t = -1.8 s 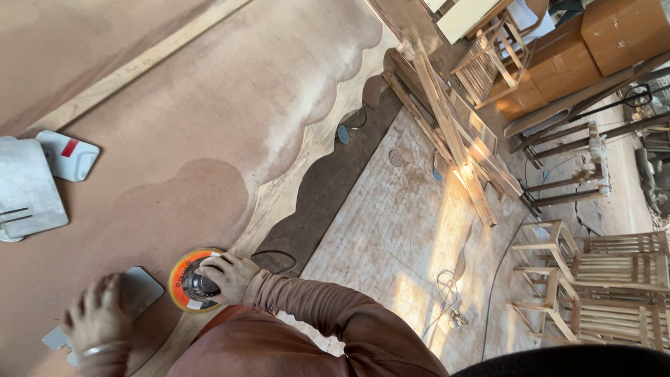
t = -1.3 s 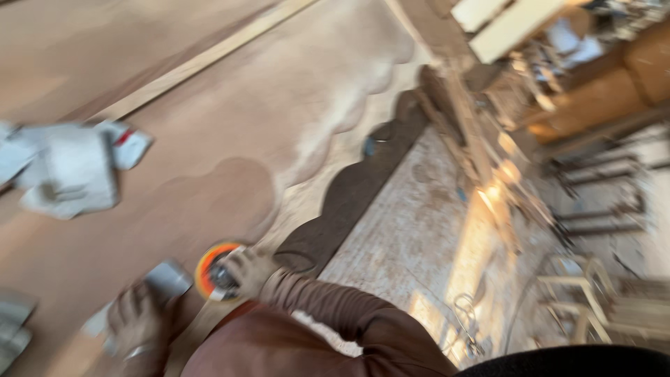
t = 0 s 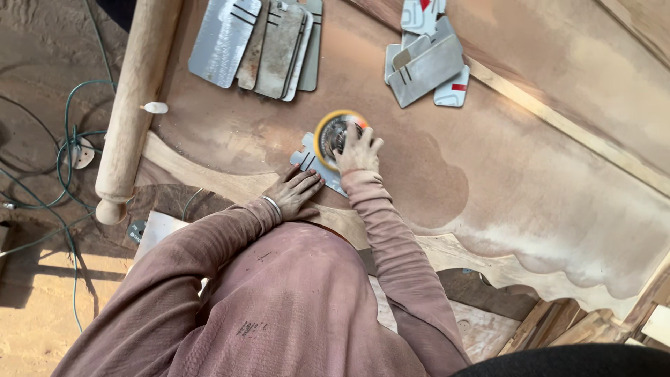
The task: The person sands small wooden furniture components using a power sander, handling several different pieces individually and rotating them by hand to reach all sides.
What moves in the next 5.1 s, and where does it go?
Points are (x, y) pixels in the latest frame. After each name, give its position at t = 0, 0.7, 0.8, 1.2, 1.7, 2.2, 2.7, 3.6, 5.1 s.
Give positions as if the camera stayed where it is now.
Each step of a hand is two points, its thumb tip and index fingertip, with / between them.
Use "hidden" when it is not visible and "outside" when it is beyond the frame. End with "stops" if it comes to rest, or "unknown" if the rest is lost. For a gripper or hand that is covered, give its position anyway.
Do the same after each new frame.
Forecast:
orbital sander with yellow-orange pad: (340, 139) (341, 138) (349, 146) (366, 180) (360, 204) (355, 209) (361, 166) (362, 176) (433, 193)
grey slotted plate with orange stripe: (320, 164) (322, 171) (323, 170) (328, 168) (331, 167) (339, 166) (335, 153) (347, 144) (322, 153)
left hand: (317, 212)/(322, 178) (315, 212)/(324, 182) (316, 211)/(324, 182) (315, 210)/(325, 182) (314, 209)/(323, 178) (332, 170)/(343, 155) (335, 138)/(340, 113) (339, 122)/(337, 96) (326, 151)/(316, 122)
right hand: (336, 154)/(352, 124) (335, 156)/(351, 124) (343, 162)/(360, 132) (364, 194)/(385, 170) (357, 219)/(379, 194) (352, 225)/(373, 200) (360, 183)/(385, 154) (359, 193)/(385, 170) (428, 196)/(463, 205)

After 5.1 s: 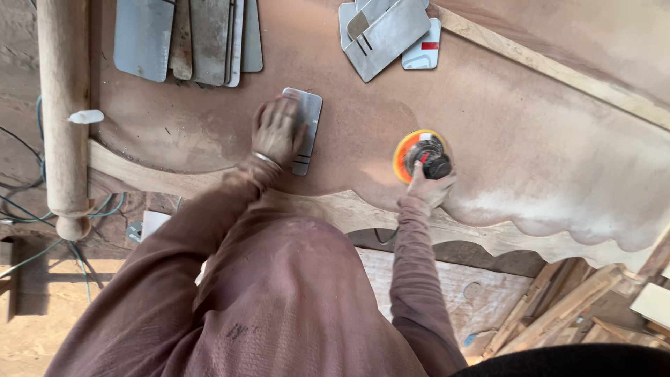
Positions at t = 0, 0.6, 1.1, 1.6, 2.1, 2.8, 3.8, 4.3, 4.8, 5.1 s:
orbital sander with yellow-orange pad: (423, 157) (425, 149) (342, 155) (341, 120) (339, 128) (337, 145) (345, 143) (363, 159) (375, 156) (362, 153)
grey slotted plate with orange stripe: (300, 130) (307, 126) (304, 134) (303, 138) (303, 131) (307, 123) (310, 122) (310, 119) (320, 114) (312, 120)
left hand: (304, 127)/(289, 97) (315, 122)/(302, 93) (296, 131)/(292, 99) (294, 133)/(295, 105) (296, 127)/(296, 98) (297, 122)/(296, 92) (299, 123)/(298, 94) (298, 120)/(292, 90) (315, 139)/(332, 102) (319, 146)/(318, 104)
right hand: (418, 161)/(455, 166) (421, 154)/(458, 153) (342, 167)/(365, 139) (339, 135)/(359, 102) (337, 143)/(352, 112) (336, 161)/(353, 131) (347, 159)/(364, 127) (363, 174)/(383, 145) (373, 167)/(407, 145) (362, 166)/(382, 138)

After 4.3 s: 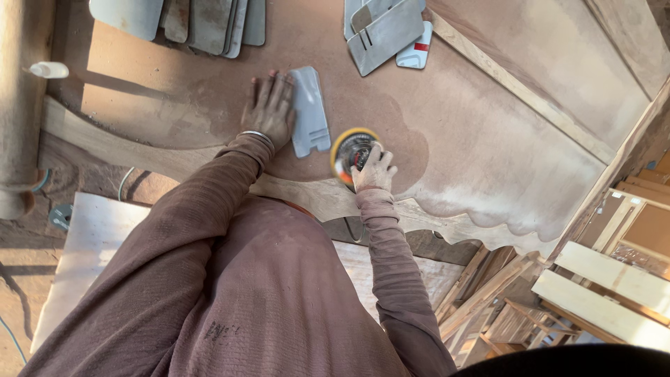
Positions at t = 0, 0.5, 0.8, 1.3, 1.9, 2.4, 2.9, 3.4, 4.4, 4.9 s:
orbital sander with yellow-orange pad: (356, 155) (370, 154) (357, 150) (352, 125) (346, 142) (349, 149) (347, 133) (352, 150) (372, 153) (373, 156)
grey slotted plate with orange stripe: (308, 110) (319, 106) (310, 110) (307, 106) (307, 107) (307, 105) (307, 107) (307, 106) (307, 152) (319, 152)
left hand: (295, 109)/(292, 77) (311, 131)/(333, 95) (314, 139)/(317, 94) (318, 144)/(315, 91) (316, 144)/(311, 90) (315, 143)/(309, 90) (312, 153)/(312, 91) (311, 152)/(311, 90) (300, 133)/(320, 149) (314, 149)/(319, 144)
right hand: (354, 170)/(377, 144) (367, 165)/(402, 147) (355, 163)/(379, 137) (351, 140)/(378, 112) (346, 157)/(368, 127) (346, 163)/(376, 136) (345, 148)/(371, 117) (350, 162)/(376, 137) (367, 162)/(401, 153) (331, 174)/(340, 154)

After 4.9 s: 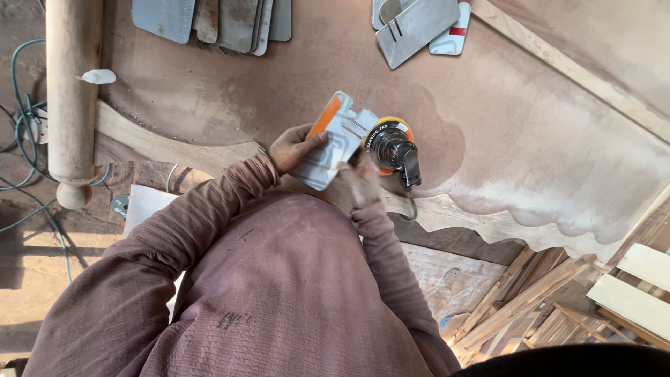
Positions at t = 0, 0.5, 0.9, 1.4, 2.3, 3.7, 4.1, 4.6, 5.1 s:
grey slotted plate with orange stripe: (331, 141) (332, 148) (327, 147) (319, 152) (327, 157) (327, 170) (318, 173) (318, 178) (317, 182)
left hand: (325, 138)/(331, 133) (305, 111)/(307, 117) (288, 106)/(271, 91) (287, 82)/(288, 85) (297, 133)/(300, 128) (325, 168)/(318, 153) (306, 154)/(309, 151) (313, 199)/(332, 176) (309, 199)/(334, 176)
right hand: (343, 164)/(354, 143) (330, 166)/(333, 151) (327, 167)/(329, 159) (321, 172)/(323, 164) (363, 163)/(366, 156) (346, 164)/(345, 154) (344, 171)/(342, 160) (335, 175)/(333, 166) (341, 179)/(349, 158)

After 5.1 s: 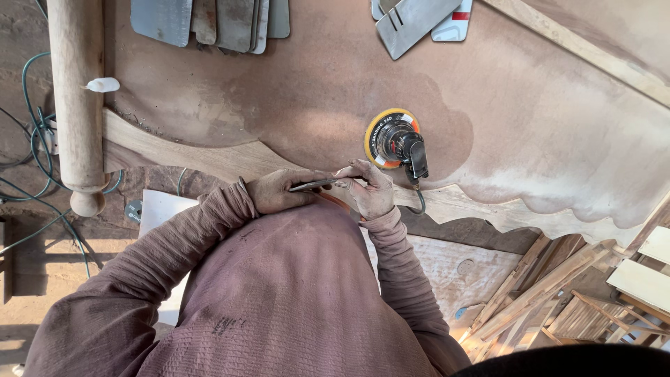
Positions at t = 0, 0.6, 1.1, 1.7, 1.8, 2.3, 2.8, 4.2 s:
orbital sander with yellow-orange pad: (395, 139) (390, 136) (355, 131) (338, 133) (346, 132) (361, 123) (322, 136) (350, 148)
grey slotted plate with orange stripe: (319, 184) (293, 164) (297, 148) (296, 164) (300, 160) (292, 141) (269, 101) (281, 106)
left hand: (311, 201)/(335, 178) (303, 159)/(322, 146) (310, 140)/(311, 137) (319, 164)/(316, 155) (317, 163)/(316, 154) (297, 126)/(297, 125) (265, 81)/(270, 80) (286, 114)/(270, 98)
right hand: (343, 181)/(349, 159) (384, 145)/(411, 122) (362, 143)/(387, 116) (349, 146)/(370, 107) (353, 148)/(376, 110) (366, 137)/(395, 109) (328, 151)/(357, 116) (349, 162)/(378, 137)

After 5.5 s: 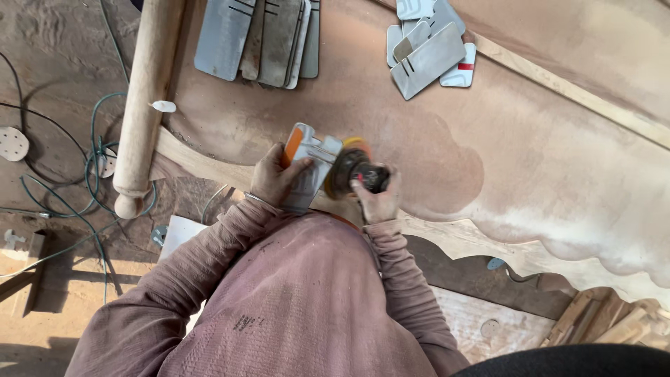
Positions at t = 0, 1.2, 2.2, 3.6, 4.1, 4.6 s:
orbital sander with yellow-orange pad: (354, 170) (346, 183) (332, 173) (391, 163) stops
grey slotted plate with orange stripe: (307, 167) (311, 124) (308, 128) (310, 136) (311, 138) (303, 122)
left hand: (309, 162)/(293, 162) (290, 94)/(311, 95) (293, 118)/(295, 131) (324, 164)/(332, 131) (323, 160)/(323, 127) (315, 133)/(316, 105)
right hand: (354, 183)/(380, 163) (349, 192)/(363, 157) (337, 187)/(362, 157) (386, 170)/(412, 153) stops

